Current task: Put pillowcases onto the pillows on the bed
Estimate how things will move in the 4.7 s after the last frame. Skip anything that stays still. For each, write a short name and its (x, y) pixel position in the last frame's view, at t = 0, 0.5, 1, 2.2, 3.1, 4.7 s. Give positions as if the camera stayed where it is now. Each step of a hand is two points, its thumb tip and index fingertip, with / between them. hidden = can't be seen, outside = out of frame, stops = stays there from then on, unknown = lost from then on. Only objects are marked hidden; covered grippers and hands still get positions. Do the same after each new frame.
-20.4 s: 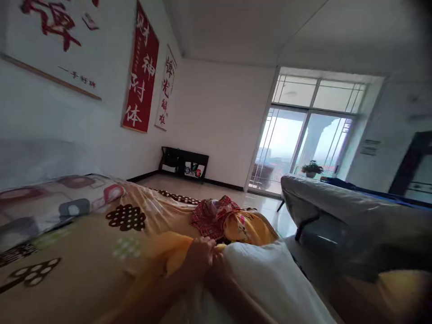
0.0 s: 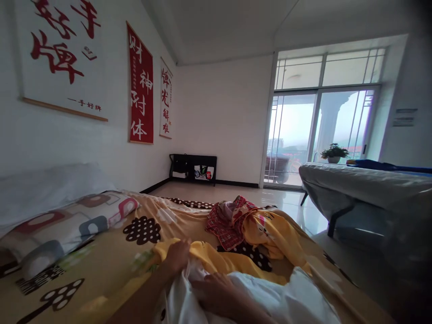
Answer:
yellow pillowcase: (165, 265) (166, 269) (168, 267) (179, 251) (192, 264) (185, 250)
white pillow: (260, 299) (256, 303) (253, 307) (304, 307) (315, 307) (295, 290)
left hand: (183, 249)/(187, 246) (207, 270)/(209, 271) (204, 278)/(205, 281) (239, 266)/(241, 262) (206, 300)/(205, 281) (163, 220)/(171, 220)

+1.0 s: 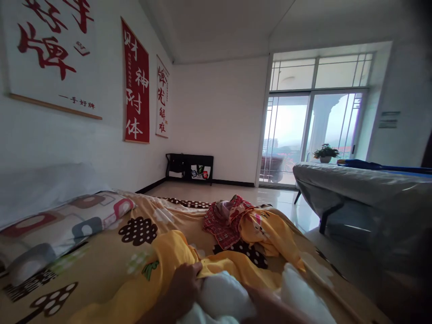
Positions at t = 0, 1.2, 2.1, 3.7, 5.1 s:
yellow pillowcase: (165, 268) (176, 252) (190, 265) (183, 250) (203, 260)
white pillow: (250, 304) (299, 303) (310, 302) (291, 286) (310, 296)
left hand: (202, 278)/(203, 281) (237, 265)/(239, 261) (204, 300)/(203, 281) (160, 221)/(169, 220) (202, 230)/(204, 234)
right hand: (243, 319)/(230, 279) (244, 278)/(234, 276) (209, 232)/(216, 247) (205, 215)/(198, 216) (228, 231)/(224, 221)

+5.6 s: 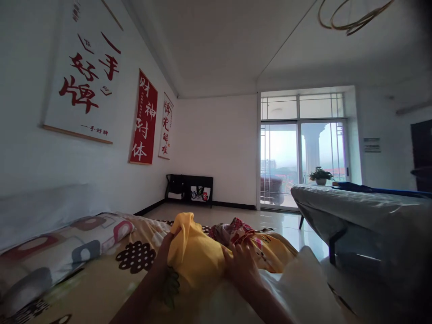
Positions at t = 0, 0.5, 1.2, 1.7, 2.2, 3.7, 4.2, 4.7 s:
yellow pillowcase: (192, 265) (192, 274) (185, 284) (183, 292) (185, 285) (187, 277) (177, 270) (187, 265)
white pillow: (283, 295) (293, 302) (292, 303) (291, 307) (294, 311) (300, 318) (272, 313) (300, 304)
left hand: (181, 228)/(187, 237) (188, 249)/(187, 246) (183, 250)/(188, 248) (178, 261)/(183, 265) (175, 246)/(175, 247) (156, 238)/(153, 234) (160, 244)/(155, 244) unknown
right hand: (230, 255)/(222, 244) (202, 266)/(201, 270) (200, 258)/(201, 259) (202, 262)/(201, 271) (201, 260)/(197, 266) (225, 246)/(221, 252) (225, 245)/(223, 242) (236, 233)/(235, 241)

